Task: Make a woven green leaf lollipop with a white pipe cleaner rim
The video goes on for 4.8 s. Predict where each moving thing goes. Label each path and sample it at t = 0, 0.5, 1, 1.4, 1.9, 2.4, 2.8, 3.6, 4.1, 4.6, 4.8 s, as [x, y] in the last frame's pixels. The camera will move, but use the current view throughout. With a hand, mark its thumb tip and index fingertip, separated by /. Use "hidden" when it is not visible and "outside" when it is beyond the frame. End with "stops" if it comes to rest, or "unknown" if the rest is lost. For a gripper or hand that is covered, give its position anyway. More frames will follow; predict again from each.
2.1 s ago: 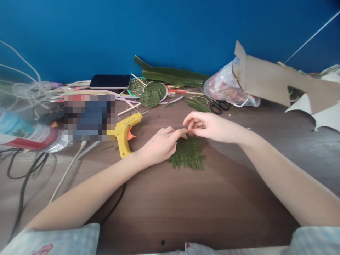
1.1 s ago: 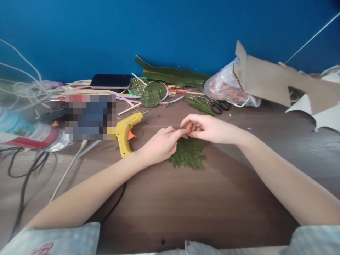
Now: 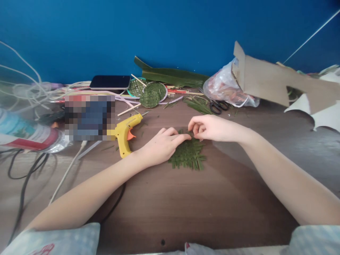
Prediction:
right hand: [199, 136]/[191, 134] [193, 132]/[185, 128] [189, 133]/[180, 131] [190, 130]/[183, 130] [192, 130]/[185, 128] [197, 129]/[193, 129] [198, 138]/[195, 135] [198, 138]/[196, 136] [199, 138]/[197, 138] [195, 136]/[197, 137] [195, 136]/[196, 137]

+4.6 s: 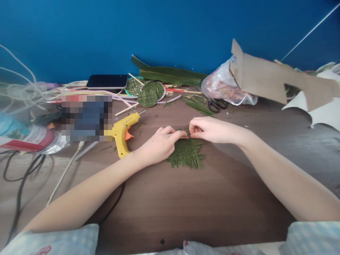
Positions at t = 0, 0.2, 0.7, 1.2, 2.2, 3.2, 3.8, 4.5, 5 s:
left hand: [171, 141]/[185, 136] [171, 141]/[186, 136] [170, 141]/[186, 137] [170, 141]/[186, 136] [174, 143]/[190, 140] stops
right hand: [193, 135]/[195, 136] [193, 135]/[194, 136] [192, 135]/[195, 137] [193, 135]/[196, 135] [199, 135]/[194, 133] [200, 143]/[199, 146] [199, 143]/[199, 149] [199, 147]/[199, 153] [196, 152]/[199, 148]

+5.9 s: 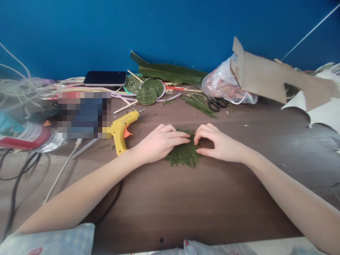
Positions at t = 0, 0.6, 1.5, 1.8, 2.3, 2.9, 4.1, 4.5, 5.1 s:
left hand: [176, 141]/[188, 142] [181, 156]/[191, 156] [181, 153]/[187, 148] [182, 156]/[187, 149] [184, 158]/[188, 153] [185, 158]/[189, 154] [183, 156]/[192, 153] stops
right hand: [197, 150]/[198, 147] [196, 150]/[198, 146] [196, 153]/[198, 147] [194, 152]/[198, 147] [197, 157]/[198, 148] [198, 153]/[198, 148] [196, 147]/[198, 145] [199, 136]/[194, 138] [198, 138]/[193, 140]

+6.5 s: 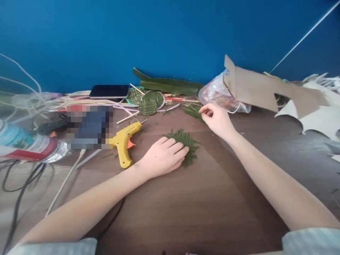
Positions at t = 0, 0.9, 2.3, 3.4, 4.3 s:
left hand: [183, 156]/[186, 149] [171, 146]/[169, 136] [165, 140]/[170, 138] [166, 139]/[169, 142] [168, 143]/[170, 147]

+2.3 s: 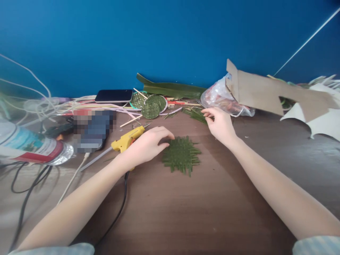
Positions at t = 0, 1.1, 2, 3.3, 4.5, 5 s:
thin green leaf strip: hidden hidden [202, 116] [199, 122] [183, 132] [180, 134]
left hand: [167, 143]/[173, 142] [168, 143]/[172, 145] [171, 147]/[172, 150] [169, 147]/[166, 141] [170, 150]/[169, 140] [170, 150]/[169, 141]
right hand: [209, 118]/[200, 115] [208, 119]/[201, 115] [201, 117]/[205, 118] [200, 123]/[198, 122] [186, 132]/[189, 134] [182, 133]/[186, 136]

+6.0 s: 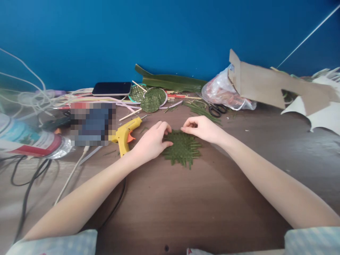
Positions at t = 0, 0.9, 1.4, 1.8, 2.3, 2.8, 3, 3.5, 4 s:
left hand: [170, 144]/[169, 135] [170, 143]/[170, 136] [170, 144]/[170, 135] [170, 144]/[170, 133] [170, 143]/[172, 136] [173, 136]/[171, 138] [172, 133]/[171, 137] [169, 134]/[172, 138] [169, 134]/[171, 138]
right hand: [180, 129]/[186, 133] [182, 130]/[186, 133] [182, 132]/[186, 135] [181, 134]/[187, 136] [180, 134]/[186, 136] [176, 128]/[175, 133] [174, 129]/[175, 134] [178, 135]/[176, 133] [180, 136]/[176, 133]

